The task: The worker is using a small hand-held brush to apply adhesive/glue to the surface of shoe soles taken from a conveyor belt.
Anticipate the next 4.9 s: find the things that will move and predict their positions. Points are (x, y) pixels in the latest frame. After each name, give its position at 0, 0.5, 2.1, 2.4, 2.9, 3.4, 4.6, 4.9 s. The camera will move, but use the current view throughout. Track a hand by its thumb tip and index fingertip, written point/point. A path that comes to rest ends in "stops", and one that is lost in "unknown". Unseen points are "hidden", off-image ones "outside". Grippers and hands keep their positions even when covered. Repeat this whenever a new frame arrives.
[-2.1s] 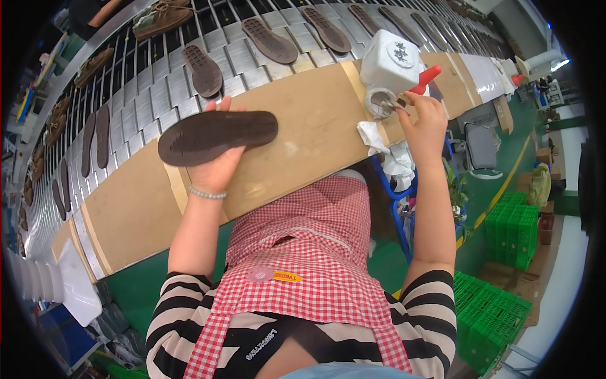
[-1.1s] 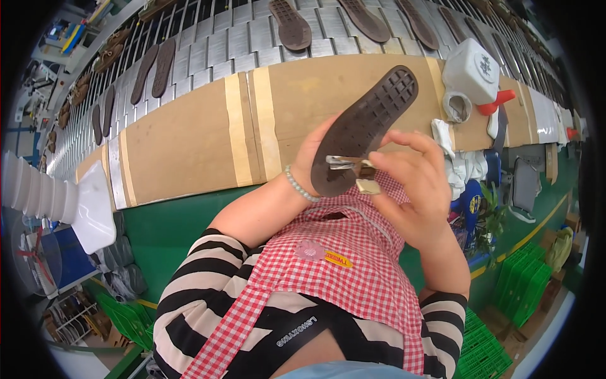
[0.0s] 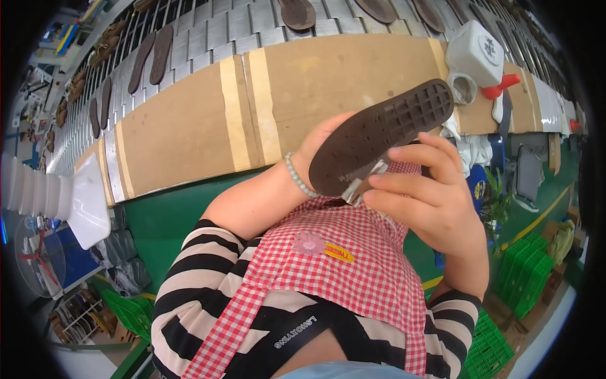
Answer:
small glue brush: (365, 182) (368, 180) (403, 140) (407, 124) (468, 122) (489, 125) (484, 107) (494, 117)
brown shoe sole: (381, 135) (372, 105) (247, 6) stops
brown shoe sole: (161, 54) (161, 54) (161, 54) (153, 53) (186, 28) (283, 62) (320, 110) (355, 128)
left hand: (362, 111)/(401, 115) (344, 86)/(395, 89) (201, 19)/(201, 15) (167, 59)/(155, 53) (161, 41)/(200, 17) (237, 57)/(288, 32) (283, 103)/(325, 98) (329, 109)/(374, 106)
right hand: (393, 207)/(379, 189) (378, 199)/(396, 166) (405, 159)/(426, 131) (415, 148)/(433, 118) (465, 133)/(480, 112) (487, 136)/(502, 122) (486, 113)/(497, 100) (497, 135)/(511, 107)

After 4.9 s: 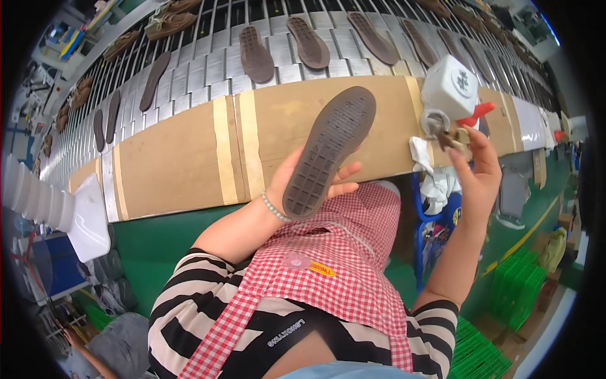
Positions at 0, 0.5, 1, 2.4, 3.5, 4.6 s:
small glue brush: (449, 137) (358, 149) (319, 205) (345, 202) (447, 123) (357, 159)
brown shoe sole: (329, 152) (341, 166) (342, 156) (341, 155) (297, 100) (317, 141)
left hand: (309, 137)/(345, 135) (324, 153)/(361, 157) (321, 152)/(351, 152) (326, 142)/(364, 140) (275, 102)/(303, 85) (297, 127)/(331, 124)
right hand: (452, 152)/(465, 127) (388, 170)/(379, 142) (350, 218)/(334, 198) (356, 218)/(371, 189) (452, 132)/(464, 120) (377, 176)/(384, 143)

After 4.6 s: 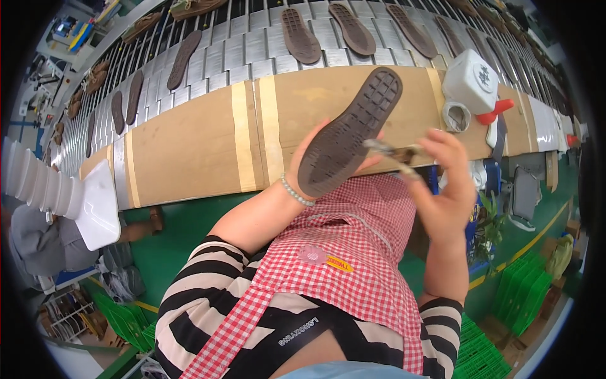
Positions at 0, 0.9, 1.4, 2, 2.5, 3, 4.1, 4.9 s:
small glue brush: (393, 153) (337, 195) (344, 195) (361, 195) (391, 176) (378, 185) (380, 140) (394, 139)
brown shoe sole: (351, 131) (370, 145) (378, 159) (368, 132) (366, 135) (366, 135) (323, 98) (254, 40)
brown shoe sole: (184, 59) (184, 59) (184, 59) (184, 59) (184, 59) (184, 59) (184, 59) (197, 42)
left hand: (329, 115)/(365, 115) (359, 134)/(383, 138) (368, 159)/(388, 153) (351, 119)/(388, 118) (352, 122)/(386, 119) (352, 123)/(387, 121) (292, 88)/(330, 81) (205, 54)/(199, 52)
right hand: (410, 173)/(422, 140) (366, 209)/(353, 190) (375, 209)/(363, 197) (373, 212)/(389, 182) (396, 195)/(416, 171) (391, 200)/(405, 177) (390, 158)/(404, 127) (399, 158)/(412, 133)

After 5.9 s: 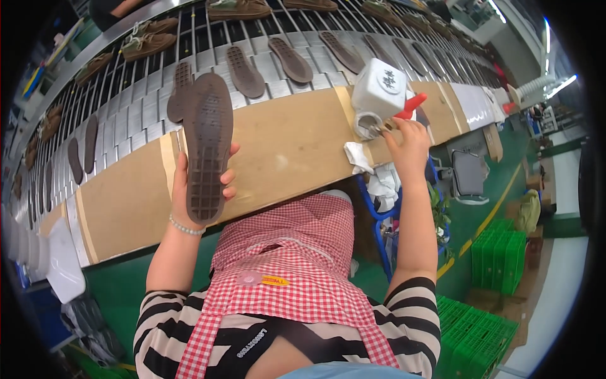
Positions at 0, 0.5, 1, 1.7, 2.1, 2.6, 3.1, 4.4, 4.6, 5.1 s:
small glue brush: (383, 127) (375, 123) (338, 145) (270, 210) (255, 239) (287, 225) (286, 217) (391, 127) (383, 127) (393, 130)
brown shoe sole: (207, 147) (216, 162) (263, 178) (270, 185) (269, 182) (270, 186) (262, 179) (227, 147) (226, 161) (236, 174)
left hand: (183, 151)/(222, 135) (196, 166)/(228, 152) (252, 175)/(284, 170) (255, 181)/(287, 178) (260, 179)/(287, 176) (262, 176)/(293, 171) (252, 171)/(288, 161) (195, 128)/(214, 102) (186, 141)/(213, 123) (220, 159)/(251, 148)
right hand: (387, 134)/(395, 120) (378, 128)/(384, 114) (354, 161)/(357, 131) (301, 220)/(282, 201) (284, 245)/(265, 231) (314, 237)/(303, 217) (297, 235)/(308, 208) (396, 134)/(405, 118) (383, 133)/(389, 118) (393, 139)/(400, 121)

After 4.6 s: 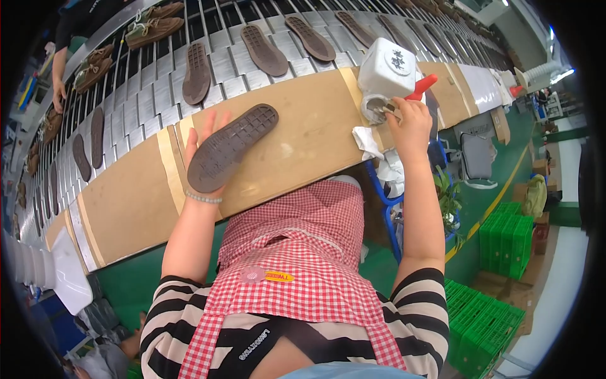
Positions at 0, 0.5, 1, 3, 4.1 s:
small glue brush: (389, 109) (400, 112) (258, 186) (309, 177) (292, 147)
brown shoe sole: (231, 147) (248, 156) (271, 159) (278, 159) (199, 150)
left hand: (190, 129)/(216, 110) (224, 145)/(257, 132) (251, 152)/(283, 142) (255, 151)/(292, 137) (176, 145)/(194, 130)
right hand: (390, 115)/(396, 99) (400, 121)/(407, 103) (290, 199)/(271, 178) (321, 196)/(330, 168) (299, 156)/(308, 126)

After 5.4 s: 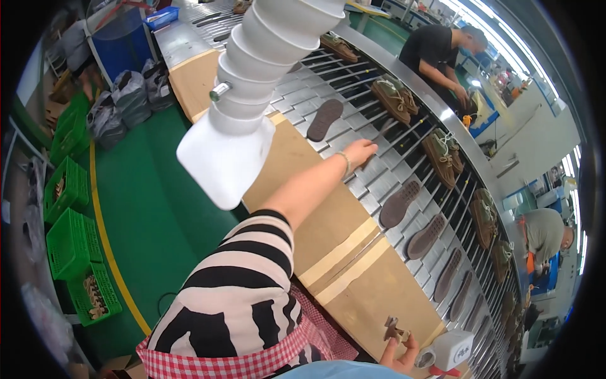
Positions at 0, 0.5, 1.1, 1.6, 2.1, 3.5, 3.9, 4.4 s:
small glue brush: (396, 332) (433, 365) (424, 357) (424, 372) (390, 337) (361, 351) (354, 348) (364, 348)
brown shoe sole: (367, 158) (394, 261) (393, 311) (383, 316) (379, 334) (379, 334) (387, 330) (387, 335)
left hand: (376, 148)/(377, 148) (377, 223)/(397, 247) (379, 278)/(394, 293) (375, 287)/(388, 304) (377, 315)/(386, 331) (381, 318)/(389, 336) (385, 310)/(395, 328) (384, 319)/(394, 336)
right hand: (393, 340)/(409, 336) (425, 373)/(442, 366) (419, 360)/(432, 356) (423, 373)/(431, 371) (387, 353)/(404, 343) (353, 368)/(359, 361) (344, 360)/(367, 354) (358, 357)/(379, 354)

